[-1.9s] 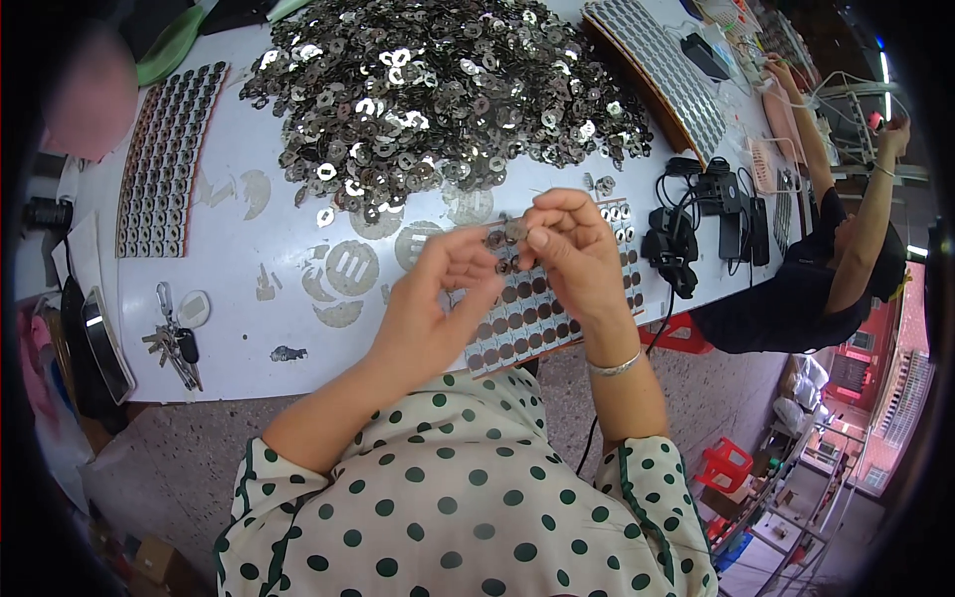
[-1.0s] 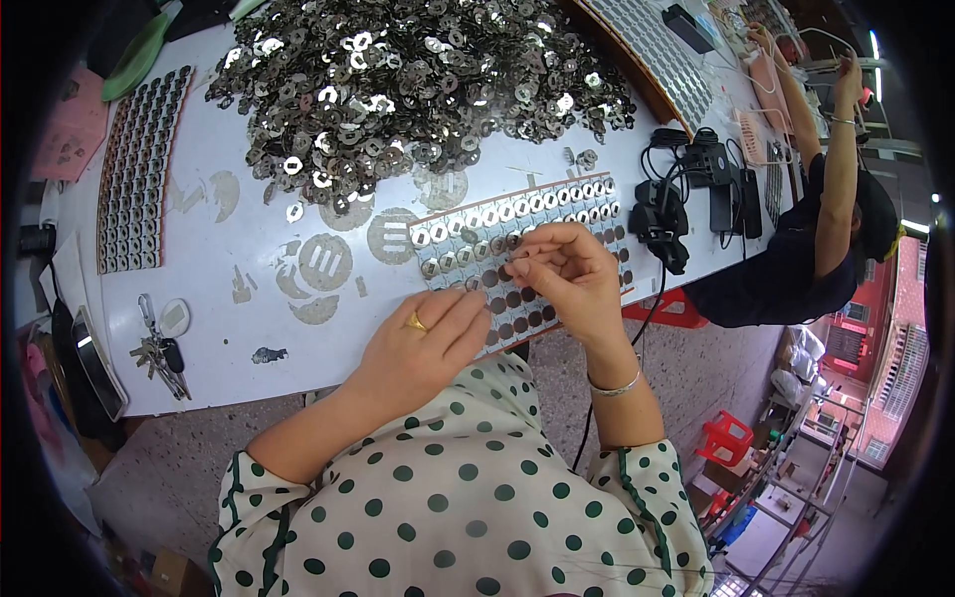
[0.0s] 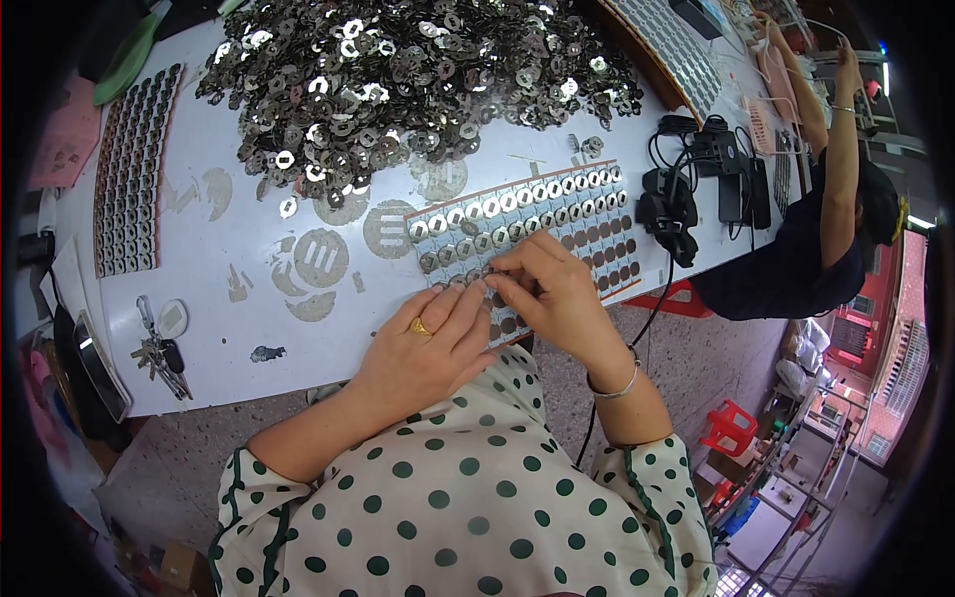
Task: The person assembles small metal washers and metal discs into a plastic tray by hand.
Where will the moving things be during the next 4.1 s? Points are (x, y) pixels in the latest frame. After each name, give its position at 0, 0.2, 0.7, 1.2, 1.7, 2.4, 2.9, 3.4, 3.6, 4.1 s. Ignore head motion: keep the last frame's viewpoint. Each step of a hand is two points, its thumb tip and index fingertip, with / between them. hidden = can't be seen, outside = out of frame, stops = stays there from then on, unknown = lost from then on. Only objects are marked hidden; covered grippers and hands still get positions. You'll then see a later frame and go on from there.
plastic tray with rows of round slots: (525, 252) (525, 252) (525, 252) (523, 257) (504, 252) (506, 255) stops
small metal washer: (469, 227) (469, 227) (469, 227) (464, 216) (505, 255) (482, 264) (487, 266) hidden hidden hidden
small metal washer: hidden hidden hidden hidden hidden hidden hidden (464, 136) (494, 146) (502, 142)
right hand: (493, 286)/(503, 268) (498, 281)/(505, 267) (498, 287)/(506, 270) (478, 226)/(468, 202) (516, 257)/(505, 238) (491, 272)/(494, 255) (495, 278)/(502, 267) (486, 145)/(476, 121) (501, 153)/(493, 131) (520, 149)/(506, 145)

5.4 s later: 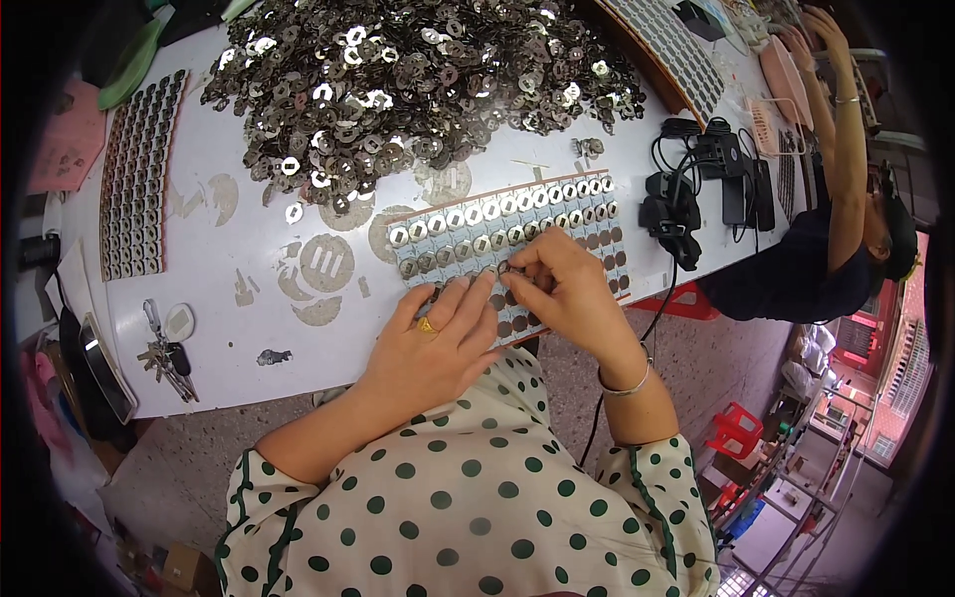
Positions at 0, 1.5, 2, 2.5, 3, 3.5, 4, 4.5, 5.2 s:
plastic tray with rows of round slots: (509, 264) (509, 264) (509, 264) (509, 264) (509, 264) (509, 264) (509, 264) (501, 260) (487, 262)
small metal washer: (588, 148) (588, 148) (588, 148) (589, 154) (546, 175) (528, 263) (524, 266) (524, 267) hidden
small metal washer: hidden hidden hidden hidden hidden (591, 153) (591, 153) (591, 153) (558, 229)
left hand: (488, 356)/(482, 317) (490, 352)/(486, 317) (491, 351)/(485, 318) (490, 353)/(486, 322) (493, 357)/(486, 324) (503, 352)/(500, 314) stops
right hand: (509, 283)/(517, 264) (529, 277)/(528, 254) (518, 276)/(522, 262) (595, 169)/(597, 151) (561, 175)/(559, 153) (536, 265)/(535, 255) (530, 274)/(539, 259) (586, 206)/(592, 193) (572, 232)/(561, 219)

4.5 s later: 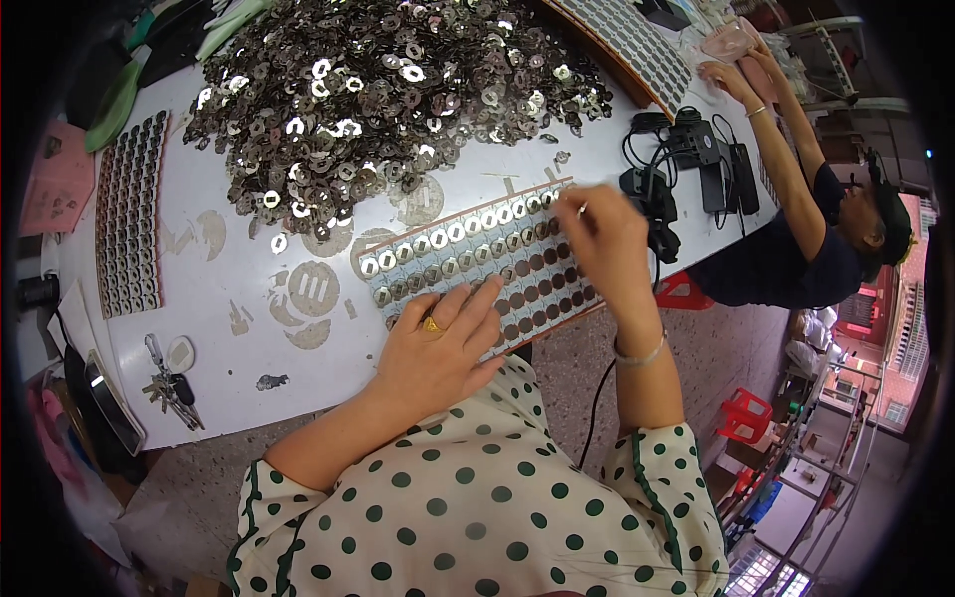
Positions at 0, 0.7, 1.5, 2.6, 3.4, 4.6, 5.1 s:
small metal washer: (561, 157) (533, 236) (507, 270) hidden hidden hidden hidden
small metal washer: hidden hidden hidden (564, 125) (538, 204) (514, 273) (519, 273)
right hand: (561, 211)/(566, 197) (547, 237)/(536, 226) (514, 281)/(520, 265) (569, 138)/(570, 129) (549, 205)/(546, 184) (520, 285)/(530, 266) (552, 137)/(554, 112)

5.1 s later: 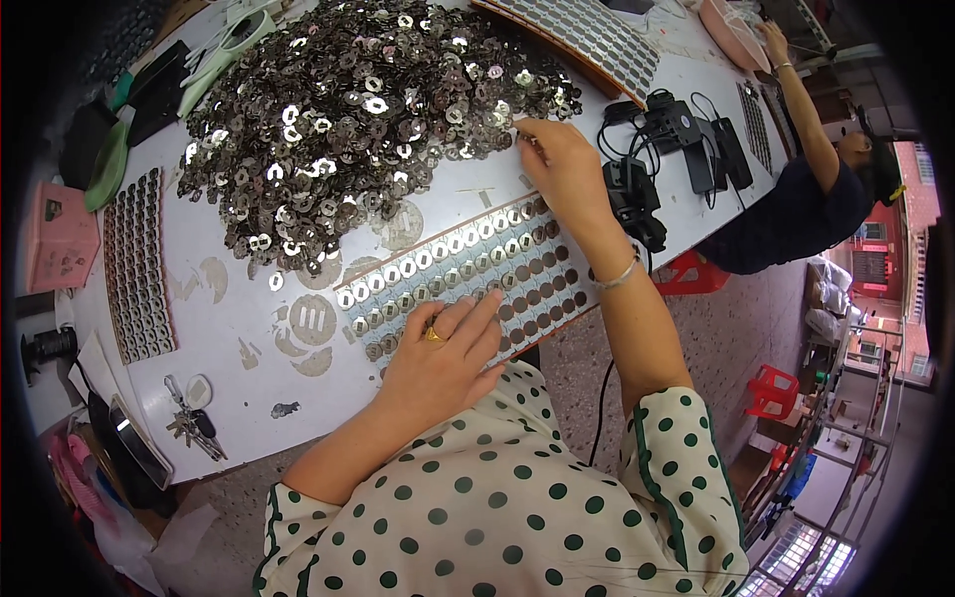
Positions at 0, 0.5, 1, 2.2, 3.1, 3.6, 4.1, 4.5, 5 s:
small metal washer: (518, 134) (457, 200) (415, 232) (463, 269) (522, 248) (539, 246) (518, 272) (520, 275) hidden
left hand: (495, 367)/(490, 331) (450, 270)/(436, 230) (400, 249)/(395, 239) (445, 279)/(444, 265) (476, 338)/(489, 324) (482, 346)/(487, 332) (489, 346)/(492, 332) (490, 345)/(493, 330) (491, 316)/(485, 301)
right hand: (524, 142)/(520, 117) (471, 206)/(458, 189) (431, 245)/(421, 230) (481, 260)/(455, 243) (523, 263)/(526, 234) (541, 254)/(539, 237) (526, 282)/(525, 270) (529, 289)/(525, 267) (541, 296)/(521, 266)

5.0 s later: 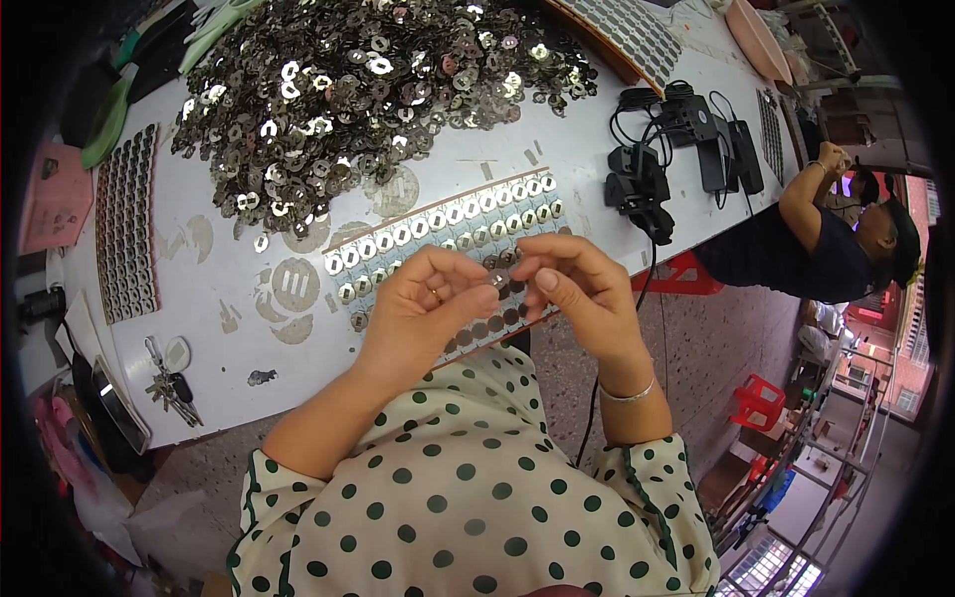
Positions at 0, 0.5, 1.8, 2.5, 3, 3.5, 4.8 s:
small metal washer: (500, 278) (513, 286) (537, 246) (546, 249) hidden hidden hidden
small metal washer: hidden hidden hidden (560, 100) (517, 126) (501, 133) (448, 200)
left hand: (484, 295)/(479, 279) (495, 305)/(491, 278) (510, 343)/(515, 300) (501, 347)/(509, 307) (499, 346)/(507, 306) (500, 282)/(491, 225) (433, 196)/(442, 191)
right hand: (540, 278)/(521, 245) (525, 295)/(513, 265) (542, 253)/(549, 240) (565, 117)/(562, 100) (532, 138)/(526, 118) (513, 140)/(506, 126) (461, 195)/(453, 183)

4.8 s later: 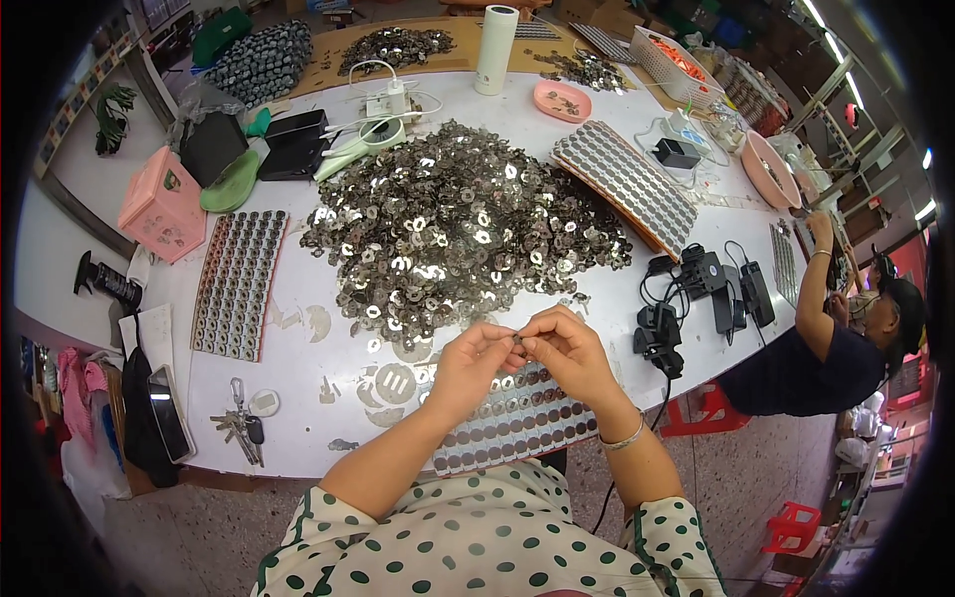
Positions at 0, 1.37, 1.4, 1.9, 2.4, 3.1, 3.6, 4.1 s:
small metal washer: (518, 343) (544, 357) (546, 359) (583, 383) (570, 387) hidden hidden hidden
small metal washer: hidden hidden hidden hidden hidden hidden (467, 385) (539, 362)
left hand: (507, 339)/(513, 337) (529, 365)/(538, 366) (530, 367)/(539, 368) (551, 445)/(561, 418) (555, 455)/(562, 424) (550, 449)/(569, 427) (555, 451)/(570, 432) (524, 376)/(530, 371)
right hand: (529, 341)/(523, 332) (558, 359)/(550, 346) (566, 359)/(556, 346) (590, 388)/(588, 380) (577, 391)/(578, 380) (582, 385)/(586, 372) (495, 397)/(474, 389) (553, 366)/(549, 349)

